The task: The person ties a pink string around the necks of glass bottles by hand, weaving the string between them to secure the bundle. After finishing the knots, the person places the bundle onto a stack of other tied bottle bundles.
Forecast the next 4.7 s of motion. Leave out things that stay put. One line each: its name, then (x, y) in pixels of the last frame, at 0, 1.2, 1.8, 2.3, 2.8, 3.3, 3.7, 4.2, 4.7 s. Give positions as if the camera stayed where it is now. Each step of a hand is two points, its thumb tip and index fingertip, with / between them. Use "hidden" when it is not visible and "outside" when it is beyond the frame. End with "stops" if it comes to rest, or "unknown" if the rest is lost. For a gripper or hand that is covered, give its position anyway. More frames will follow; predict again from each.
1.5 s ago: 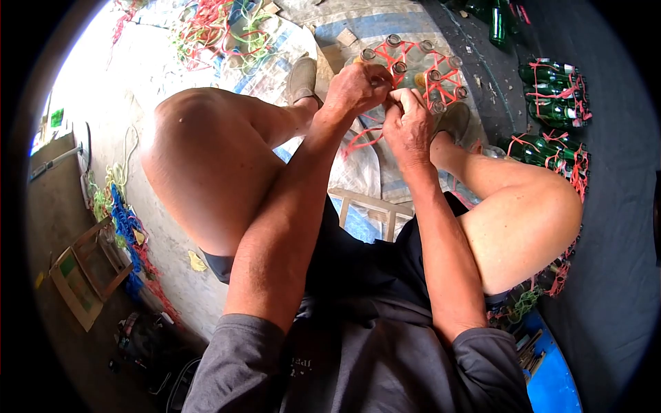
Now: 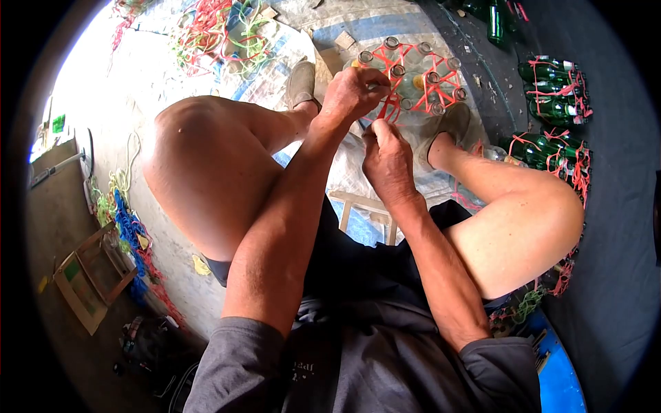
bundle of clear glass bottles tied with pink string: (409, 80) (409, 80) (405, 86) (405, 86) (388, 74) (397, 75) (401, 72) (411, 65) (431, 58)
left hand: (384, 89)/(387, 85) (386, 89)/(386, 84) (386, 38)/(389, 35) outside unknown
right hand: (371, 135)/(371, 132) (368, 138)/(368, 137) (371, 197)/(362, 181) (466, 89)/(439, 59) (421, 78)/(382, 65) (424, 85)/(383, 71) (424, 83)/(382, 68) (425, 80)/(387, 64) (442, 74)/(408, 52)

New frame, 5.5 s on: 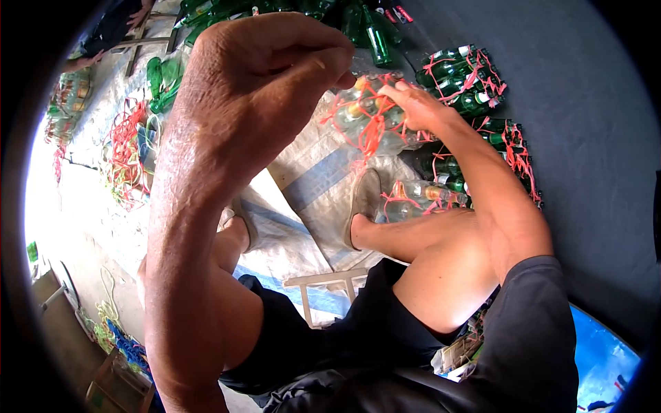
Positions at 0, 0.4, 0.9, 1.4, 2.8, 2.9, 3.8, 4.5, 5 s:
bundle of clear glass bottles tied with pink string: (376, 116) (403, 116) (414, 113) (421, 106) (421, 106) (421, 106) (421, 106) (421, 106) (416, 109)
left hand: (346, 58)/(341, 49) (387, 71)/(381, 63) (387, 88)/(379, 79) (358, 92)/(358, 88) (339, 134)/(338, 125) (340, 138)/(340, 130) (340, 149)/(345, 136) (335, 167)/(340, 149) (329, 188)/(331, 173)
right hand: (409, 113)/(382, 94) (434, 118)/(412, 92) (443, 111)/(426, 79) (470, 109)/(462, 84) (503, 106)/(509, 100) (504, 103)/(509, 98) (496, 102)/(507, 91) (435, 109)/(439, 83) (429, 126)/(423, 86)

